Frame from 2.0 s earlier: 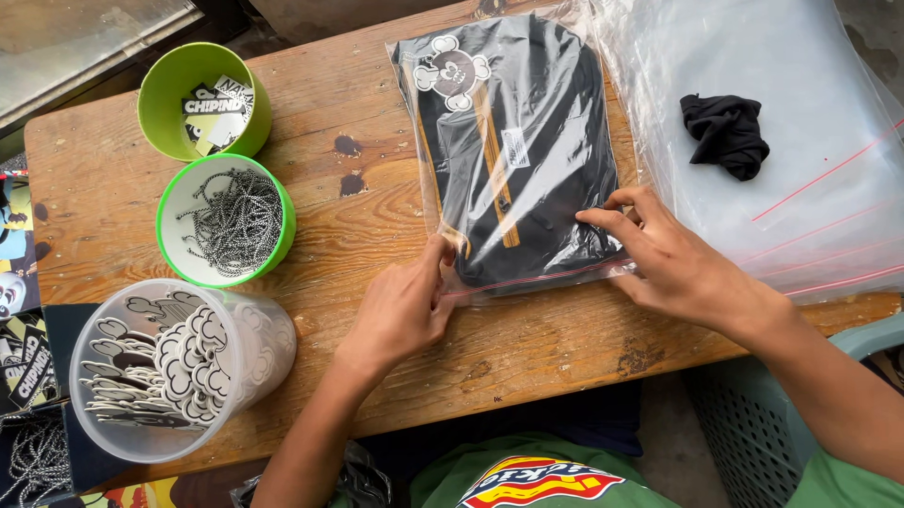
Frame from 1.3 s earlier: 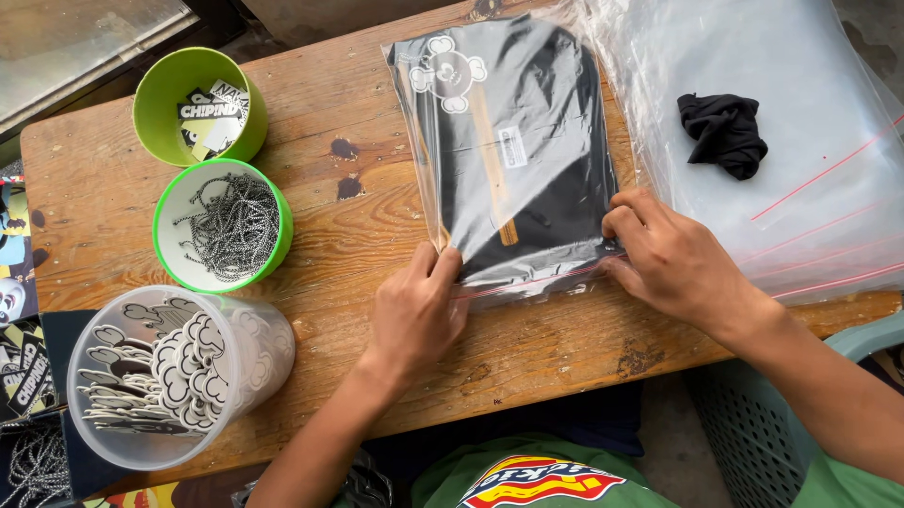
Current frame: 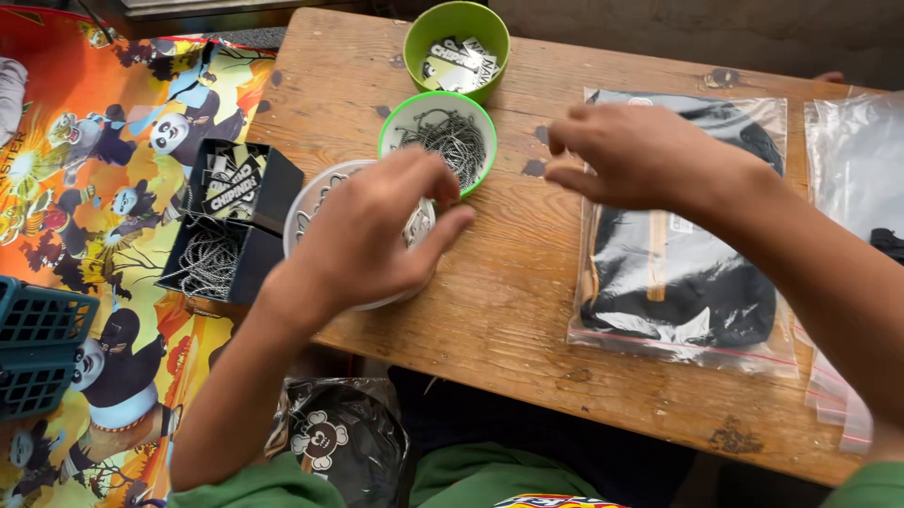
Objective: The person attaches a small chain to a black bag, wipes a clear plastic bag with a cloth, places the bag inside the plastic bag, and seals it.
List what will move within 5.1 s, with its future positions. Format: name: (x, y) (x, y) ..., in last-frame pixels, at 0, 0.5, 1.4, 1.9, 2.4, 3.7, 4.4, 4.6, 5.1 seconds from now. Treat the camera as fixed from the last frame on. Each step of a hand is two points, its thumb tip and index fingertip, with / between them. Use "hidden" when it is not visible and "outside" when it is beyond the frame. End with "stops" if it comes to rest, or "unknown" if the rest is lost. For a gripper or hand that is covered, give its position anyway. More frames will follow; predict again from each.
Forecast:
black pouch in clear zip bag: (684, 233) (684, 233) (684, 233) (684, 233) (684, 233) (682, 214) (674, 217) stops
white NAWRI sticker: (484, 68) (475, 63) (457, 56) (566, 71) (819, 303) (660, 224) stops
left hand: (467, 212)/(447, 204) (450, 122)/(454, 91) (452, 131)/(449, 112) (476, 108)/(491, 79) (648, 380)/(700, 336) (657, 337)/(682, 318) (638, 339)/(650, 328) (634, 341)/(649, 327) (625, 343)/(640, 327)
right hand: (550, 179)/(563, 160) (485, 57)/(479, 62) (476, 30)/(472, 33) (593, 67)/(592, 61) (859, 329)/(875, 321) (645, 353)/(674, 278) (806, 363)/(806, 365) (819, 358)/(812, 369) (784, 369)/(798, 376)

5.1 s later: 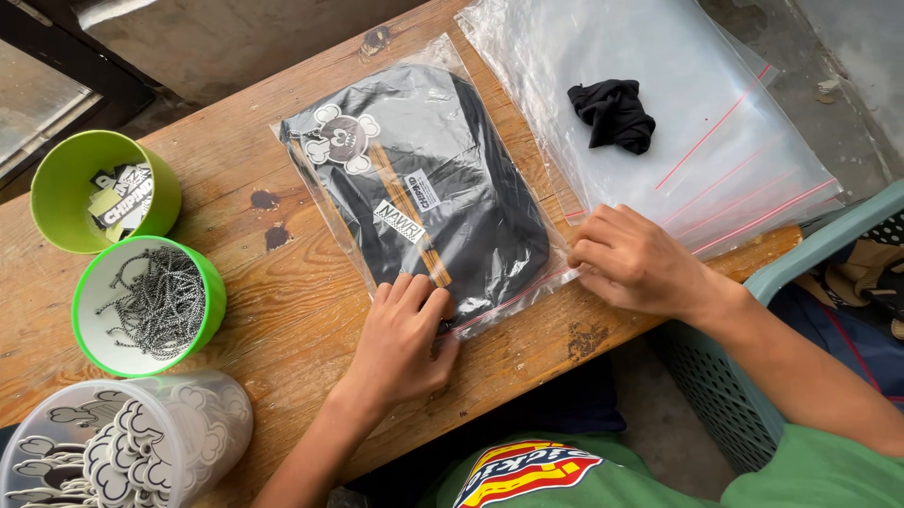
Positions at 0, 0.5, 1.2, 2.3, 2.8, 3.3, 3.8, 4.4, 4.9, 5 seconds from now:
right hand: (570, 263)/(579, 264) (572, 260)/(585, 270) (567, 264)/(574, 273) (555, 271)/(563, 281) (547, 269)/(556, 278) (546, 274)/(554, 282) (543, 272)/(549, 279) (537, 275)/(540, 281) stops

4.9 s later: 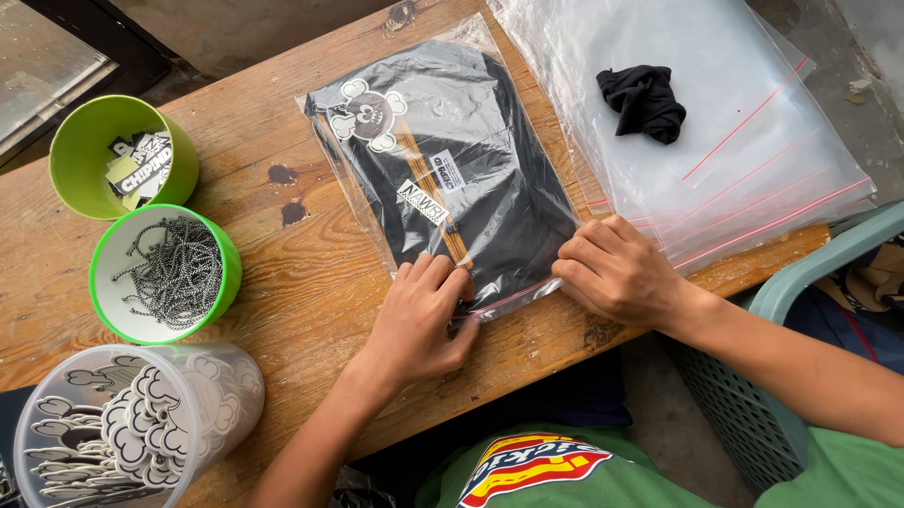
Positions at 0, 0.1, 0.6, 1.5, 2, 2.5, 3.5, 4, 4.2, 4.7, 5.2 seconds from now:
left hand: (471, 318)/(463, 302) (471, 317)/(464, 301) (466, 312)/(459, 298) (470, 309)/(459, 293) (472, 307)/(462, 293) (472, 307)/(464, 292) (473, 306)/(465, 295) (475, 306)/(467, 295) (481, 304)/(471, 295) (475, 301)/(466, 287) (477, 294)/(460, 283)
right hand: (555, 264)/(559, 270) (553, 266)/(555, 271) (554, 266)/(554, 275) (532, 267)/(537, 273) (538, 269)/(538, 277) (530, 270)/(531, 277) (515, 277)/(522, 280) (515, 279)/(515, 285) (510, 280)/(514, 283) (512, 272)/(520, 279) (509, 270)/(512, 279)

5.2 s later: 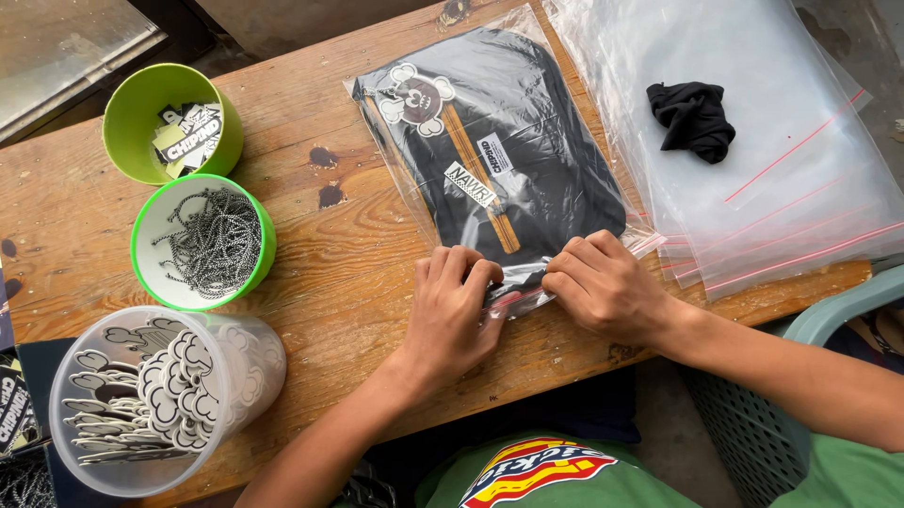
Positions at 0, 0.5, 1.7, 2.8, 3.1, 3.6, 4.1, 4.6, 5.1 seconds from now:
right hand: (547, 274)/(548, 283) (546, 277)/(554, 282) (555, 278)/(548, 285) (537, 280)/(546, 284) (535, 282)/(540, 288) (523, 288)/(534, 290) (524, 288)/(535, 290) (527, 288)/(533, 294) (508, 292)/(528, 296)

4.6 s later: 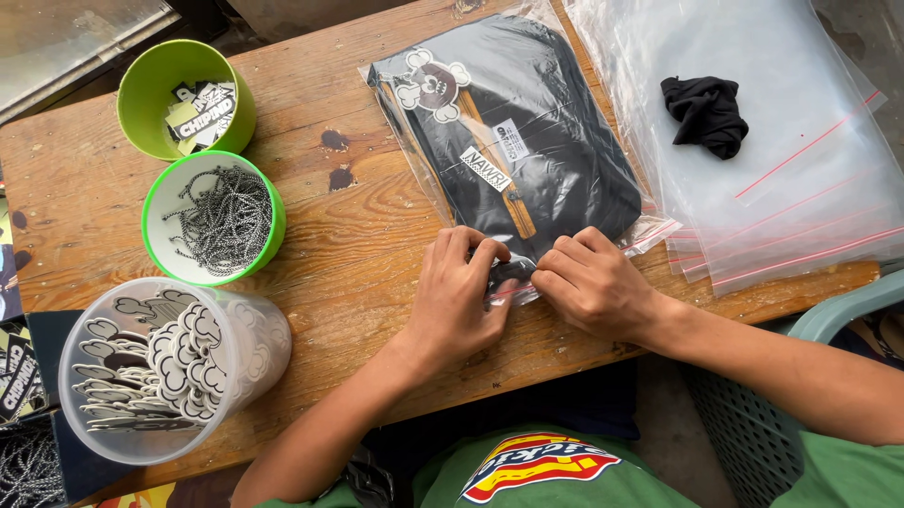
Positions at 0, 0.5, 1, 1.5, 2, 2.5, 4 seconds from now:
left hand: (508, 285)/(503, 261) (508, 291)/(502, 262) (503, 293)/(504, 262) (501, 295)/(510, 262) (503, 292)/(511, 261) (500, 288)/(512, 260) (492, 323)/(515, 268)
right hand: (535, 274)/(540, 280) (516, 277)/(535, 282) (522, 278)/(535, 283) (518, 279)/(530, 286) (516, 277)/(530, 283) (509, 280)/(527, 284) (506, 289)/(518, 288)

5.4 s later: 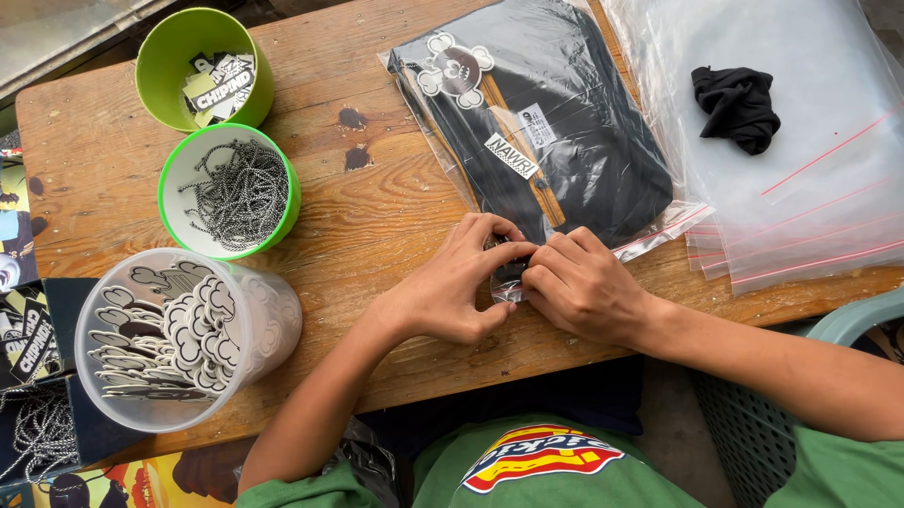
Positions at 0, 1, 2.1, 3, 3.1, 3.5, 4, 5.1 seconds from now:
black pouch in clear zip bag: (535, 130) (534, 133) (509, 192) (602, 213) (594, 212) (558, 214) (536, 225) (524, 235)
white NAWRI sticker: (511, 155) (510, 157) (478, 175) (589, 172) (588, 171) hidden hidden hidden
left hand: (507, 313)/(533, 260) (505, 317)/(527, 261) (522, 301)/(540, 249) (615, 282)/(637, 220) (596, 288)/(609, 221) (568, 317)/(556, 208) (503, 277)/(513, 241) (512, 220)/(509, 151)
right hand: (520, 281)/(531, 281) (545, 252)/(563, 228) (585, 73)/(624, 84) (680, 154)/(630, 154) (641, 170)/(613, 143) (596, 211)/(583, 100) (535, 249)/(544, 142) (494, 293)/(516, 174)

